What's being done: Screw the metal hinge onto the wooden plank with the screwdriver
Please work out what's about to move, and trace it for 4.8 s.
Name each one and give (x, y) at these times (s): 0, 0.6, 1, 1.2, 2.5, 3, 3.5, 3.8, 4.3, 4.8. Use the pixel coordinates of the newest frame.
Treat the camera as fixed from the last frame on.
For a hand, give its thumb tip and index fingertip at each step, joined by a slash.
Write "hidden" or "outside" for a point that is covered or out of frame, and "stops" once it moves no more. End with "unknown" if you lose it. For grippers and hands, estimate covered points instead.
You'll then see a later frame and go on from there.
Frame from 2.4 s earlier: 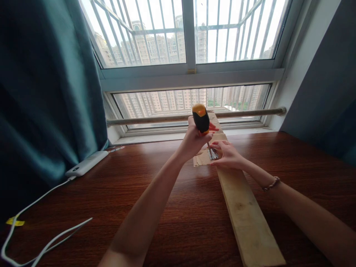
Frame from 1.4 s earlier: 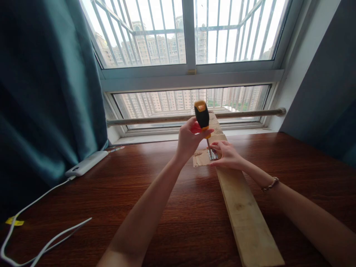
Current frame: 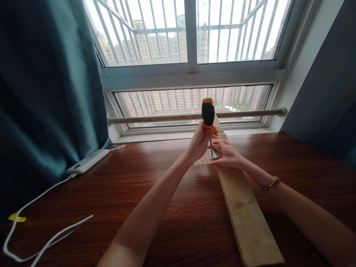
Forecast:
yellow and black screwdriver: (209, 125) (220, 127) (209, 125) (208, 127) (214, 124) (209, 128) (212, 126) (220, 126) (207, 127) (213, 125)
left hand: (215, 128)/(214, 125) (223, 132)/(223, 129) (218, 128)/(214, 121) (220, 127)/(213, 128) (216, 129)/(217, 126) (221, 130)/(215, 134) (221, 131)/(219, 129) (221, 133)/(223, 129) (219, 130)/(215, 133) (222, 133)/(218, 128)

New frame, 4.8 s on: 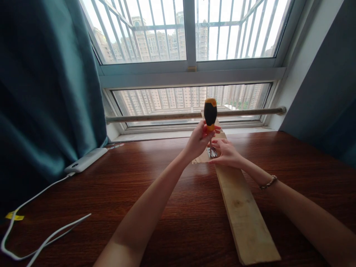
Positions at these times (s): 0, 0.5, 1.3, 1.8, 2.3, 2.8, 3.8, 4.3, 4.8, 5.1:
yellow and black screwdriver: (210, 124) (205, 124) (211, 127) (204, 126) (208, 128) (206, 128) (211, 132) (198, 122) (203, 125) (209, 126)
left hand: (219, 132)/(216, 126) (211, 127)/(208, 125) (220, 134)/(217, 127) (215, 125)/(210, 127) (218, 132)/(209, 128) (217, 132)/(211, 131) (219, 142)/(216, 131) (207, 127)/(202, 119) (213, 131)/(207, 124) (219, 134)/(213, 126)

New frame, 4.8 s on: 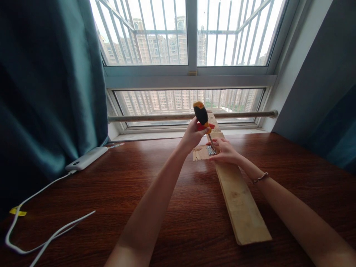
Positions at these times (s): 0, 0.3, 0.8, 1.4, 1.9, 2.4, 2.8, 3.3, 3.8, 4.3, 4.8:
yellow and black screwdriver: (205, 124) (211, 125) (216, 125) (209, 125) (225, 125) (223, 127) (224, 127) (219, 128) (223, 130) (222, 129) (202, 120)
left hand: (214, 128)/(209, 123) (219, 131)/(214, 124) (220, 131)/(219, 126) (220, 126)/(214, 126) (227, 129)/(230, 130) (233, 133)/(225, 128) (227, 135)/(229, 129) (229, 136)/(222, 130) (232, 140)/(226, 134) (228, 138)/(228, 130) (211, 125)/(208, 121)

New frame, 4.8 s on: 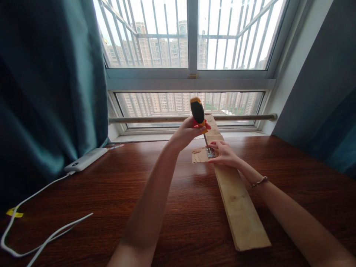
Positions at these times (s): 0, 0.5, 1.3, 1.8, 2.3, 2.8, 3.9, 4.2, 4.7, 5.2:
yellow and black screwdriver: (201, 123) (203, 127) (204, 129) (206, 129) (205, 129) (199, 125) (197, 126) (196, 125) (198, 126) (195, 126)
left hand: (210, 128)/(207, 124) (211, 132)/(207, 128) (215, 136)/(209, 131) (213, 132)/(209, 129) (215, 128)/(208, 127) (207, 124)/(200, 123) (204, 124)/(198, 124) (202, 123)/(196, 123) (206, 124)/(199, 124) (202, 123)/(195, 122)

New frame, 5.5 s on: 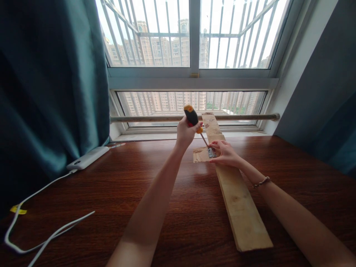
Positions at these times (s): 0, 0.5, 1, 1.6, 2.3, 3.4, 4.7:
yellow and black screwdriver: (196, 125) (199, 125) (196, 125) (197, 125) (199, 126) (205, 127) (174, 133)
left hand: (204, 123)/(196, 122) (206, 122)/(199, 122) (203, 123)/(196, 122) (203, 123)/(197, 121) (204, 123)/(196, 120) (214, 126)/(206, 123) (170, 124)/(173, 123)

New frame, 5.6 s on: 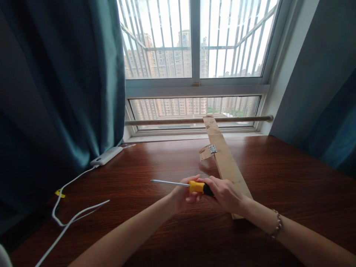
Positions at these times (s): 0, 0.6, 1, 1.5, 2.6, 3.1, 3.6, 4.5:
yellow and black screwdriver: (195, 187) (259, 161) (257, 169) stops
right hand: (206, 194)/(202, 182) (261, 166)/(263, 167) (260, 174)/(263, 175) (261, 175)/(265, 177) (259, 173)/(266, 168) (219, 155)/(214, 150) (216, 154)/(212, 150) (216, 152)/(212, 147)

